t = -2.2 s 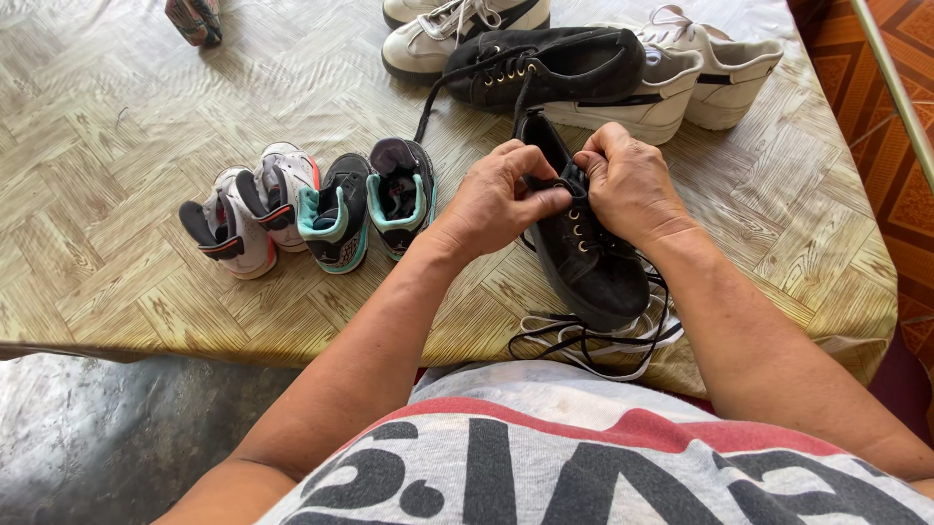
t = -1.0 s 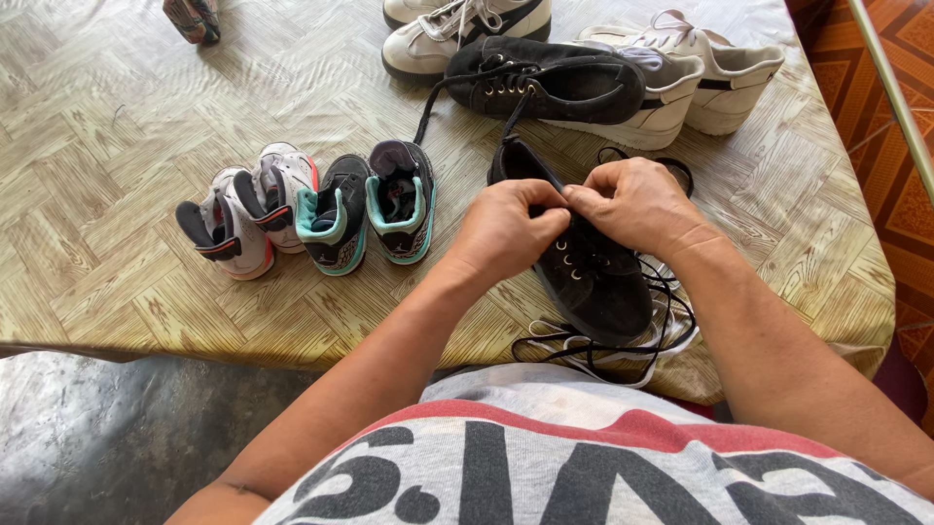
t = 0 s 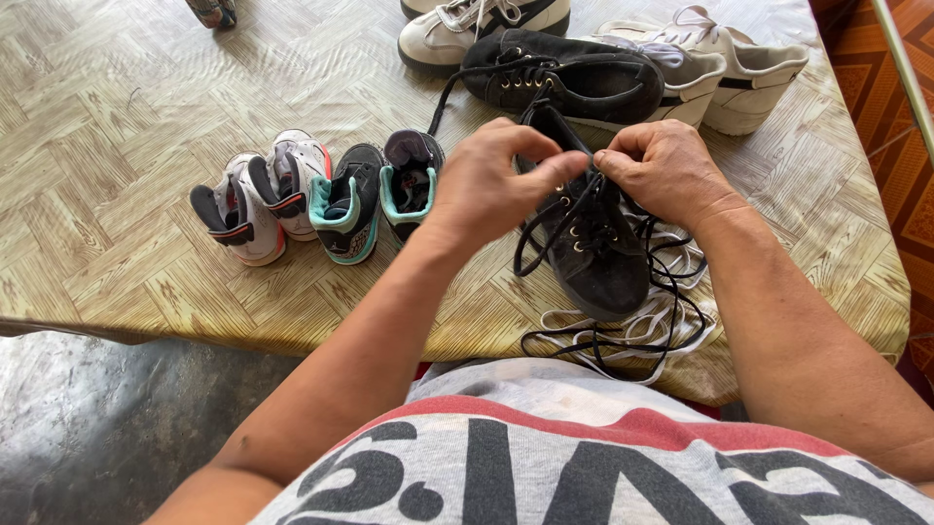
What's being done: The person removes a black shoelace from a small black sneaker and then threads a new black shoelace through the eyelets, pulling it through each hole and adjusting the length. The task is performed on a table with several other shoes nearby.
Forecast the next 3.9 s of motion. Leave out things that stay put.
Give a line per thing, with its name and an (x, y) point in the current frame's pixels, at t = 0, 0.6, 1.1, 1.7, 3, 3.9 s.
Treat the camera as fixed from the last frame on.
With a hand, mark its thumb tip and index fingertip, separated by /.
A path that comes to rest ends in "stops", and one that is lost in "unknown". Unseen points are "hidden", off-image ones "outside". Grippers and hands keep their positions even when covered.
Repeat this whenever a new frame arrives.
black sneaker with metal eyelets: (582, 219) (578, 221) (578, 203) (575, 202) (590, 174) (586, 191)
flat black shoelace: (582, 197) (588, 221) (583, 203) (590, 209) (599, 191) (595, 200)
left hand: (581, 170)/(551, 168) (549, 242)/(547, 250) (574, 203)/(572, 222) (597, 261)/(595, 262) (554, 177)/(549, 183) (574, 175)/(570, 185)
right hand: (600, 157)/(609, 166) (630, 139)/(638, 145) (577, 284)/(596, 158) (643, 220)/(604, 145) (629, 194)/(633, 197) (603, 202)/(618, 194)

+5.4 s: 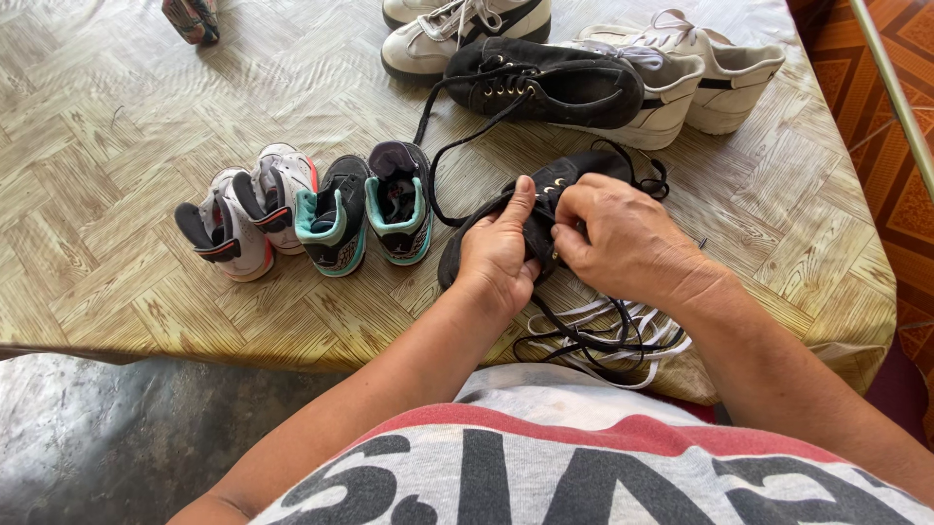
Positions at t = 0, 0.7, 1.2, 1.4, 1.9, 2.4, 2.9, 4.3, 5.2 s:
flat black shoelace: (552, 223) (571, 239) (564, 247) (577, 250) (562, 255) (552, 222) (554, 222) (556, 225) (566, 243)
left hand: (523, 177)/(533, 191) (527, 177)/(537, 203) (538, 181)/(548, 202) (516, 174)/(527, 193) (526, 174)/(532, 199) (516, 168)/(530, 188) (535, 198)/(537, 198) (541, 206)/(548, 209) (538, 212)/(546, 208)
right hand: (558, 235)/(570, 230) (576, 270)/(581, 258) (571, 262)/(567, 257) (599, 293)/(594, 292) (552, 252)/(555, 255) (550, 224)/(565, 212) (558, 218)/(569, 223) (557, 235)/(569, 236) (566, 227)/(571, 227)

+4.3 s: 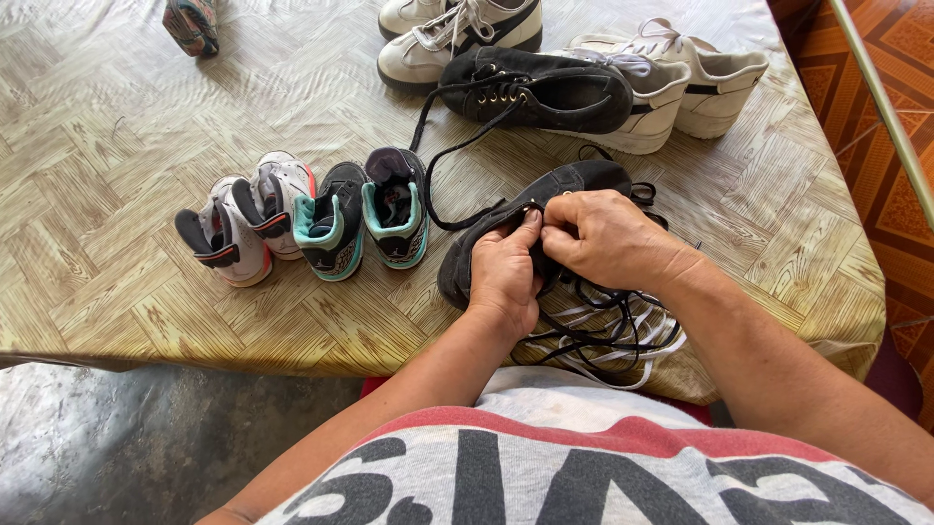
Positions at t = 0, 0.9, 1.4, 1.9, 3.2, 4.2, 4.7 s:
flat black shoelace: (549, 226) (559, 243) (559, 239) (561, 244) (579, 226) (564, 243) (553, 229)
left hand: (534, 208)/(542, 210) (532, 214)/(539, 210) (541, 212)/(540, 210) (538, 212)/(534, 210) (513, 196)/(528, 199) (533, 229)/(548, 215) (502, 211)/(517, 206)
right hand: (549, 235)/(562, 236) (558, 228)/(563, 228) (555, 215)/(547, 195) (541, 193)/(545, 184) (609, 199)/(604, 207) (571, 242)/(573, 230) (554, 266)/(558, 241)

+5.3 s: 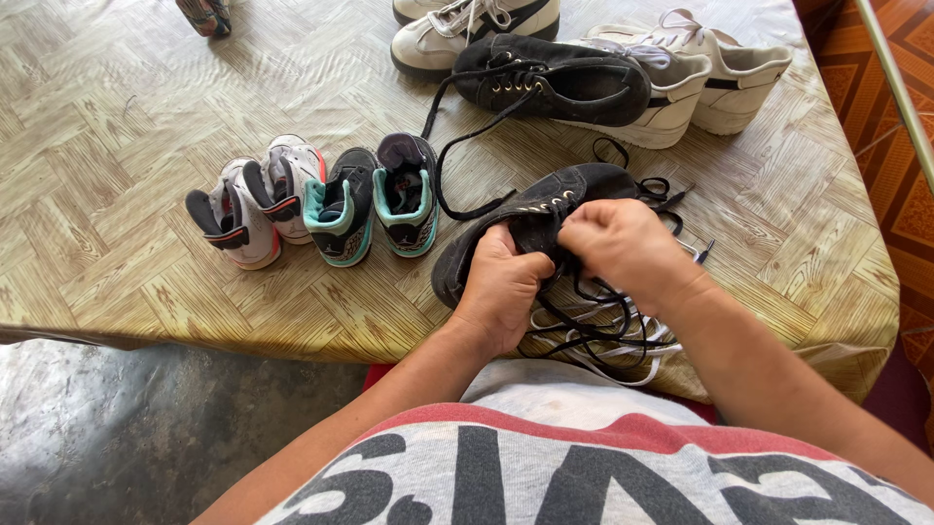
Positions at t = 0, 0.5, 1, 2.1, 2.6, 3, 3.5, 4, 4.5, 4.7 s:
flat black shoelace: (569, 233) (575, 231) (621, 228) (600, 215) (589, 237) (584, 241) (615, 212) (581, 234) (592, 220) (598, 196)
left hand: (553, 265)/(548, 224) (571, 268)/(558, 213) (570, 271)/(551, 216) (577, 262)/(557, 212) (576, 271)/(567, 220) (571, 263)/(553, 218) (570, 260)/(558, 214) (566, 255)/(555, 213) (580, 271)/(553, 213) (578, 264)/(552, 209)
right hand: (560, 229)/(559, 246) (581, 241)/(583, 241) (704, 115)/(698, 128) (627, 173)/(630, 179) (553, 247)/(560, 236) (548, 219)/(553, 207) (653, 134)/(638, 137) (570, 230)/(590, 224) (604, 162)/(598, 180) (714, 109)/(612, 127)

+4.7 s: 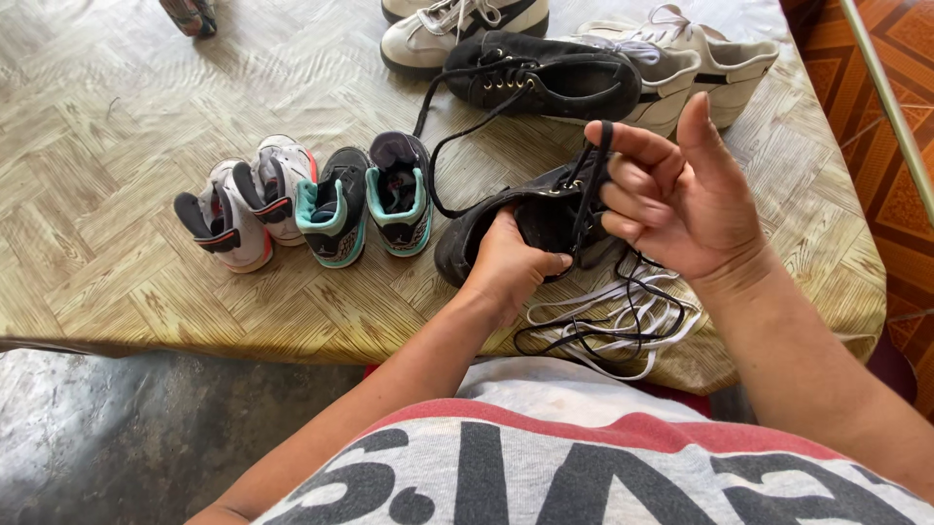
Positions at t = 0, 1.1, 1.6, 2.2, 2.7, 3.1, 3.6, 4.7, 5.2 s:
flat black shoelace: (593, 190) (585, 185) (560, 192) (593, 168) (594, 169) (593, 200) (578, 172) (603, 172) (603, 183)
left hand: (572, 259)/(545, 204) (570, 257)/(545, 204) (568, 259)/(541, 214) (588, 260)/(558, 215) (589, 266)/(551, 222) (586, 252)/(550, 199) (586, 259)/(554, 205) (549, 188)/(559, 203) (535, 160)/(566, 208)
right hand: (706, 100)/(605, 120) (585, 224)/(580, 215) (546, 162)/(547, 159) (559, 174)/(554, 183) (573, 182)/(564, 191) (598, 214)/(603, 201) (563, 215)/(569, 211) (563, 226)/(583, 212) (568, 230)/(585, 240)

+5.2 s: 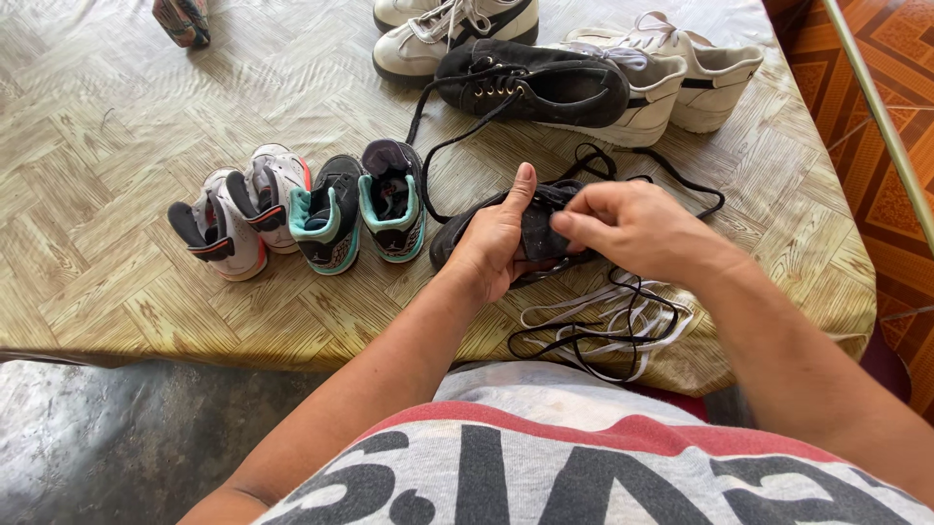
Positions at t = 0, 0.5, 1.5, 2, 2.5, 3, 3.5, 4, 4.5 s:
flat black shoelace: (591, 187) (594, 256) (615, 238) (604, 247) (595, 245) (594, 243) (608, 231) (594, 232) (603, 209)
left hand: (524, 165)/(556, 212) (534, 186)/(543, 210) (529, 179)/(539, 204) (542, 187)/(548, 218) (531, 177)/(543, 202) (564, 243)/(555, 214) (585, 263)/(554, 215) stops
right hand: (558, 234)/(575, 243) (613, 326)/(613, 327) (617, 234)/(631, 229) (611, 269)/(627, 282) (596, 322)/(611, 328) (580, 225)/(600, 229) (572, 205)/(583, 208) (572, 235)/(588, 224) (619, 160)/(623, 139)

